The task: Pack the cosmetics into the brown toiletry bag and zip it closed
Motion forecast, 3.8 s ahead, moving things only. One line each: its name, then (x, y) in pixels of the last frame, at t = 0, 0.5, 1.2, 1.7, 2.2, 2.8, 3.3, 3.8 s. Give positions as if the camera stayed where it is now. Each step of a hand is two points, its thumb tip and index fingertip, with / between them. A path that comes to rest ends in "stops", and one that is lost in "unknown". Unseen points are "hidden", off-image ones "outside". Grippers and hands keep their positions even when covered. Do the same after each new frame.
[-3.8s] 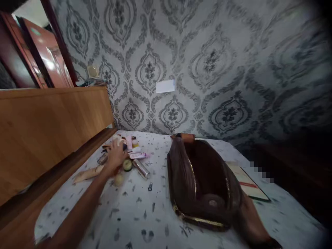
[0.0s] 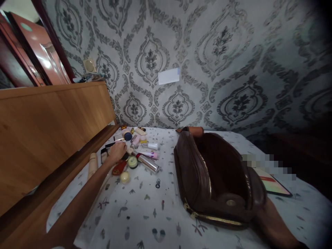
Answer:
left hand: (126, 145)/(125, 148) (145, 140)/(146, 135) (147, 179)/(148, 169) (169, 194)/(169, 187) (172, 197)/(174, 189) (171, 196)/(173, 189) (170, 193)/(172, 192) (167, 193)/(169, 192)

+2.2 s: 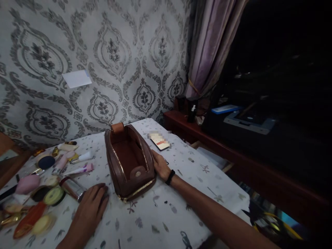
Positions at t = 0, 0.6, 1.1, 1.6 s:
left hand: (107, 198)/(108, 189) (107, 197)/(109, 190) (105, 195)/(108, 192) (102, 197)/(104, 195)
right hand: (149, 153)/(144, 156) (149, 153)/(145, 156) (151, 147)/(149, 148) (81, 243)/(60, 244)

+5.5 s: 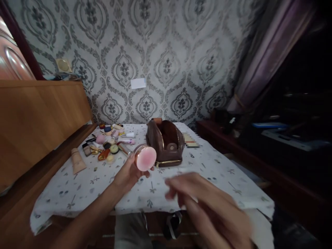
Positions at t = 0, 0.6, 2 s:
round pink compact: (146, 158) (173, 159) (182, 152)
left hand: (135, 150)/(149, 151) (176, 170)/(173, 146) (183, 149)/(178, 143)
right hand: (177, 189)/(167, 177) (177, 158)/(170, 155) (195, 146)/(178, 147)

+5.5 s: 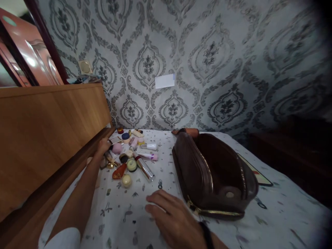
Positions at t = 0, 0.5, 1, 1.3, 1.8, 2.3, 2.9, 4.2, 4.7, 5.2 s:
square gold compact with black circle: hidden hidden (113, 133) (118, 134) (141, 157) (147, 162) (148, 164) (149, 175) (150, 172) (152, 172)
left hand: (112, 142)/(111, 140) (117, 143)/(115, 139) (117, 139)/(111, 135) (113, 132)/(118, 137) (133, 156)/(147, 161) (140, 163)/(152, 164) (140, 165)/(148, 161) (143, 170)/(146, 160) (145, 174)/(148, 163) (146, 177)/(148, 167)
right hand: (158, 210)/(146, 211) (135, 184)/(133, 190) (136, 186)/(133, 191) (139, 183)/(136, 184) (154, 176)/(154, 165) (155, 177)/(156, 163) (154, 178)/(157, 163) (158, 176)/(155, 166) (158, 174)/(156, 169) (163, 172)/(157, 170)

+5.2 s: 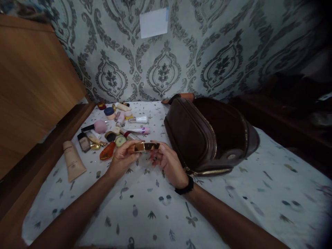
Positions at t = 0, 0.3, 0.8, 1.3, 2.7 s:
square gold compact with black circle: (146, 147) (144, 150) (147, 145) (155, 149) (202, 137)
left hand: (141, 154)/(141, 142) (143, 156)/(141, 139) (147, 160)/(136, 134) (156, 163)/(145, 137) (199, 148)/(181, 96)
right hand: (160, 145)/(151, 143) (157, 148)/(152, 144) (160, 147)/(157, 139) (160, 149)/(159, 139) (219, 153)/(194, 126)

